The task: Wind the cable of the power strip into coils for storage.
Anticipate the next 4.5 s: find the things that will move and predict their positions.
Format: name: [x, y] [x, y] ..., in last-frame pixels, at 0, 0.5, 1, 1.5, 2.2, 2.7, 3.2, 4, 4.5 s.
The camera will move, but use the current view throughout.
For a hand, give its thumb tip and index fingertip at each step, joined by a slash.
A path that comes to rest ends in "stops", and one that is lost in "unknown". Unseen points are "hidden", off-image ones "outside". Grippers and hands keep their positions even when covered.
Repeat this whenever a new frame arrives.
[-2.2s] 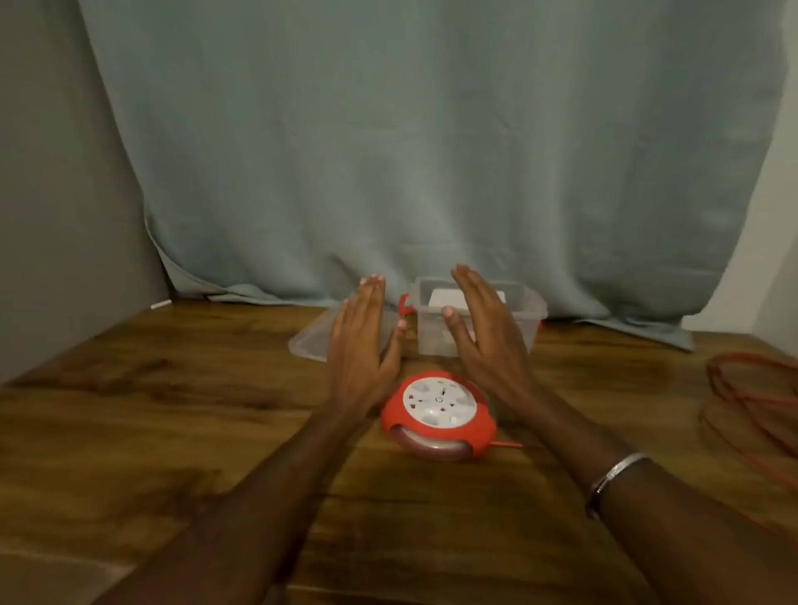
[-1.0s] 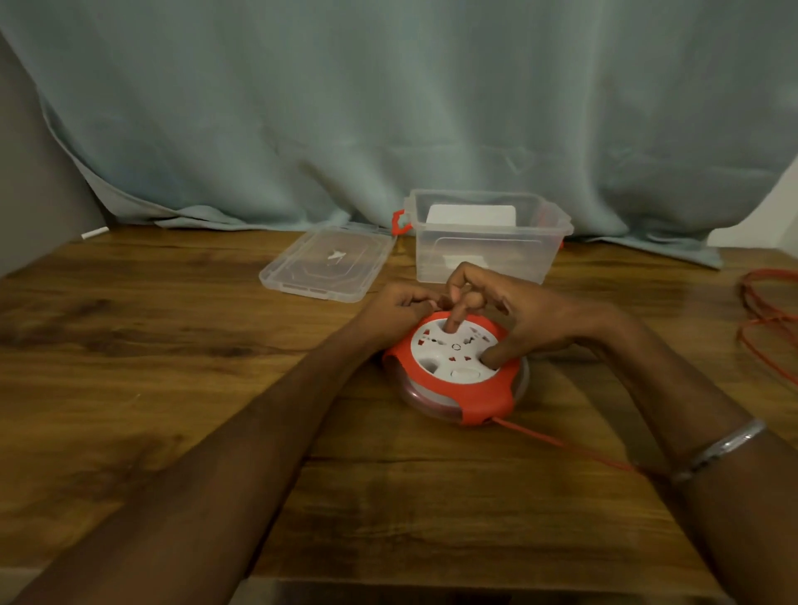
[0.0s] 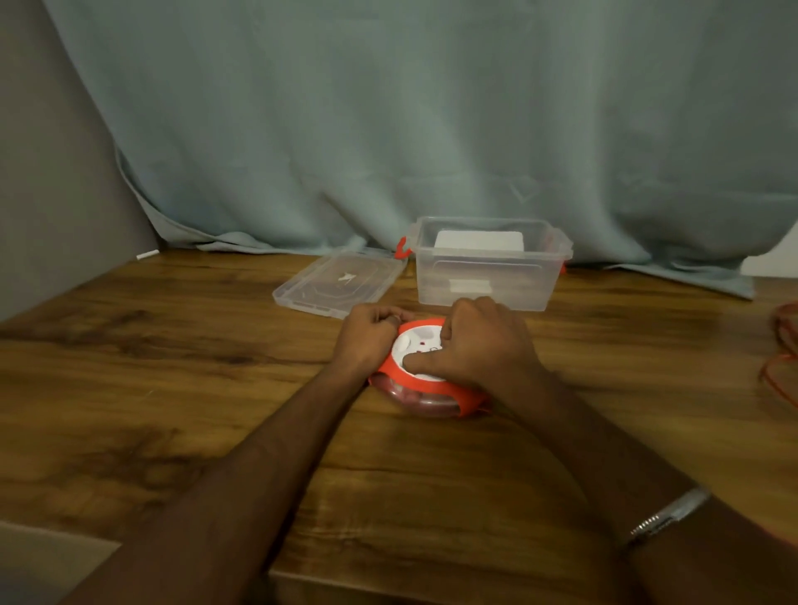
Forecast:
round orange and white power strip reel with cable: [430, 362] [434, 363] [433, 361] [429, 369] [442, 382] [435, 382] [443, 389] [437, 382] [444, 382]
left hand: [393, 321]/[416, 323] [399, 318]/[420, 322] [430, 346]/[425, 317] [415, 422]/[414, 319] [408, 432]/[429, 328] [414, 431]/[426, 329] [409, 437]/[428, 329] [413, 427]/[421, 324] [411, 430]/[423, 327]
right hand: [400, 354]/[441, 331] [445, 356]/[457, 350] [453, 368]/[458, 343] [417, 360]/[468, 359] [467, 375]/[450, 348] [426, 371]/[479, 368] [477, 378]/[479, 362] [429, 371]/[483, 365] [473, 371]/[446, 335]

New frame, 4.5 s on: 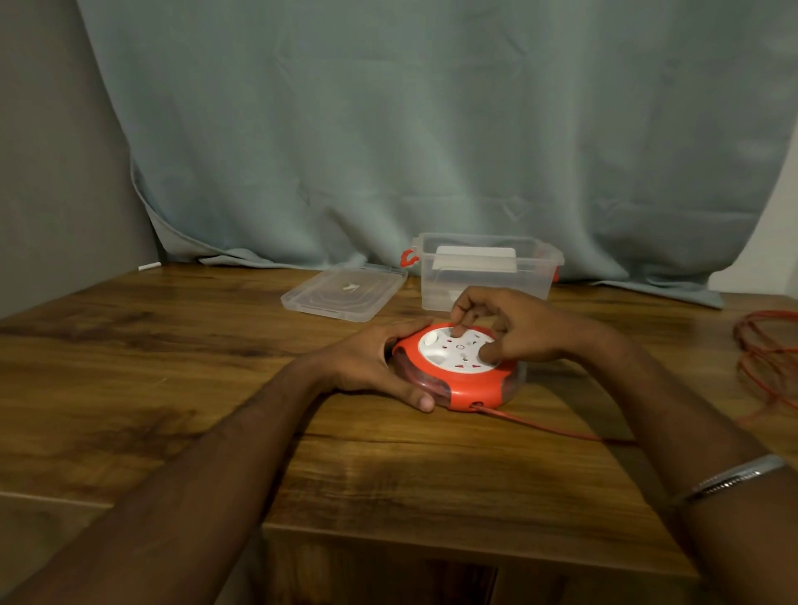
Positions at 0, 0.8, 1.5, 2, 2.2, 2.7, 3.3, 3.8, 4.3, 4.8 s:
left hand: [427, 409]/[431, 321] [433, 399]/[426, 311] [438, 401]/[434, 315] [429, 402]/[429, 315] [432, 397]/[428, 312] [433, 390]/[441, 316] [429, 394]/[428, 314] [429, 393]/[428, 312] [431, 397]/[441, 320] [426, 400]/[424, 313]
right hand: [482, 356]/[456, 323] [460, 353]/[463, 332] [437, 351]/[481, 344] [476, 352]/[438, 300] [470, 355]/[442, 299] [439, 353]/[462, 335] [477, 351]/[445, 321] [451, 355]/[454, 325] [440, 344]/[469, 347] [483, 349]/[474, 327]

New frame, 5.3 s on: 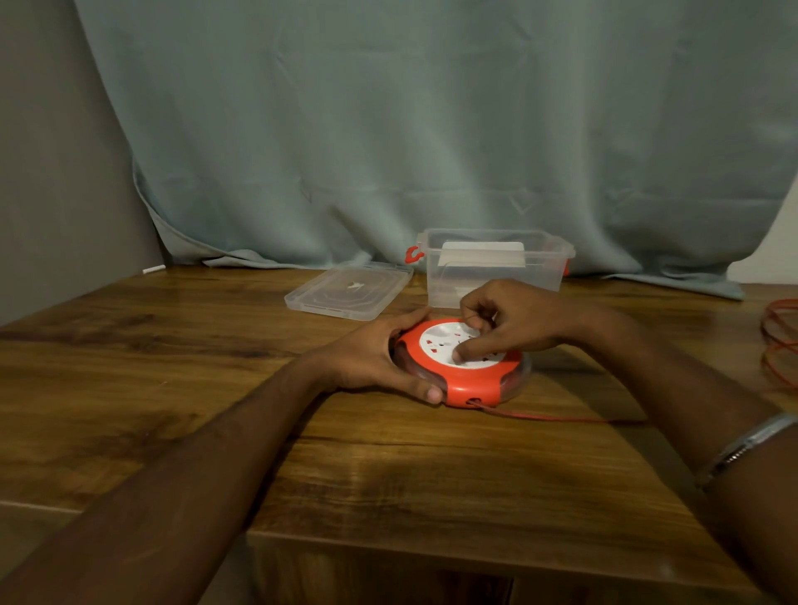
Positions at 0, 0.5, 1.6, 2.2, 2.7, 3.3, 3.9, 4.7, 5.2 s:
right hand: [456, 354]/[484, 335] [465, 335]/[477, 329] [453, 355]/[495, 345] [495, 349]/[469, 340] [485, 356]/[478, 333] [459, 353]/[490, 338] [470, 340]/[454, 318] [468, 355]/[453, 309] [450, 349]/[488, 343]

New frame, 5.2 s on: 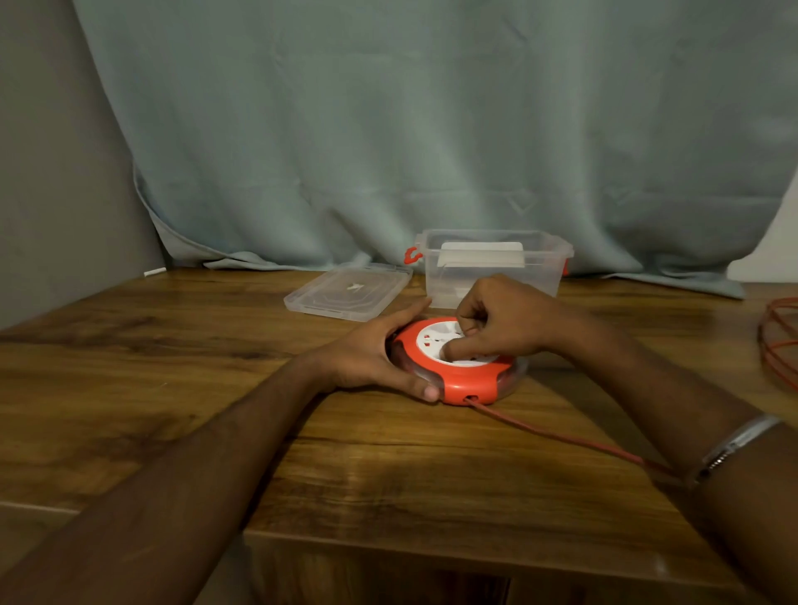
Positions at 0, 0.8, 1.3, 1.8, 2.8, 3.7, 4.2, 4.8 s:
right hand: [449, 349]/[486, 343] [482, 350]/[465, 312] [455, 355]/[478, 329] [470, 337]/[460, 322] [462, 356]/[479, 331] [486, 347]/[455, 327] [482, 355]/[468, 323] [460, 355]/[485, 339]

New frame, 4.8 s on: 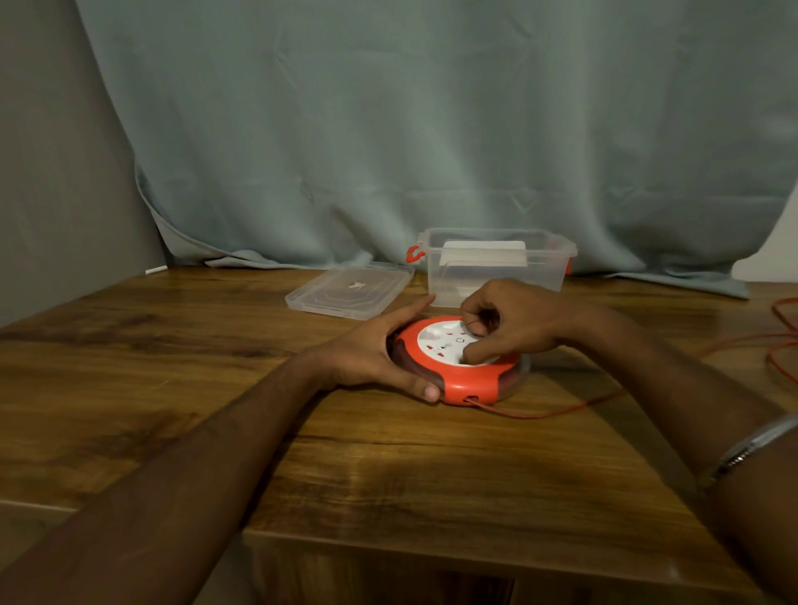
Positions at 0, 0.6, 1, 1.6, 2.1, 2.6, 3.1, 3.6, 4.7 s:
right hand: [463, 354]/[488, 337] [440, 347]/[483, 341] [479, 342]/[453, 324] [485, 351]/[461, 307] [462, 352]/[475, 329] [444, 348]/[491, 343] [477, 343]/[453, 322] [473, 350]/[461, 313] [448, 342]/[484, 338]

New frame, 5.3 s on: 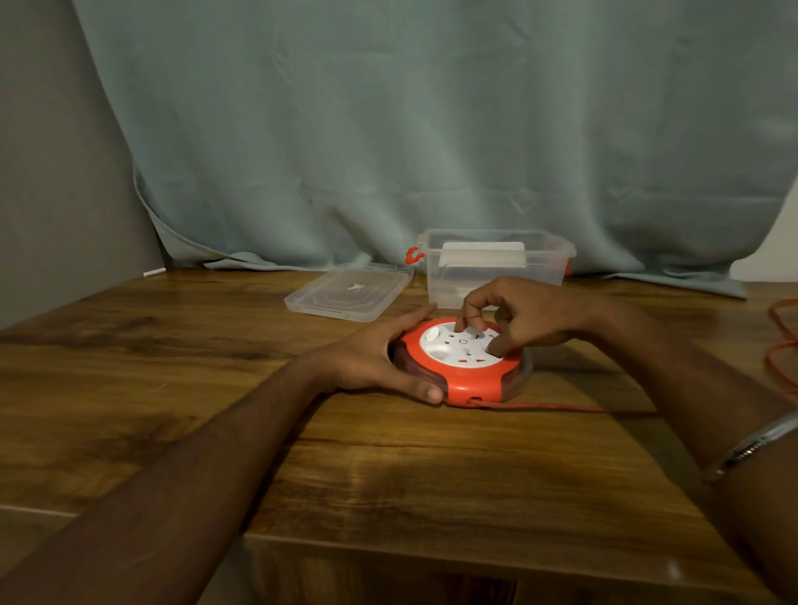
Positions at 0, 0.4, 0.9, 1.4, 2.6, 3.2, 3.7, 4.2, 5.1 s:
right hand: [492, 344]/[486, 334] [480, 352]/[496, 337] [456, 353]/[497, 341] [438, 341]/[479, 349] [460, 354]/[485, 337] [444, 340]/[482, 338] [486, 348]/[446, 302] [465, 355]/[491, 339] [489, 346]/[460, 321]

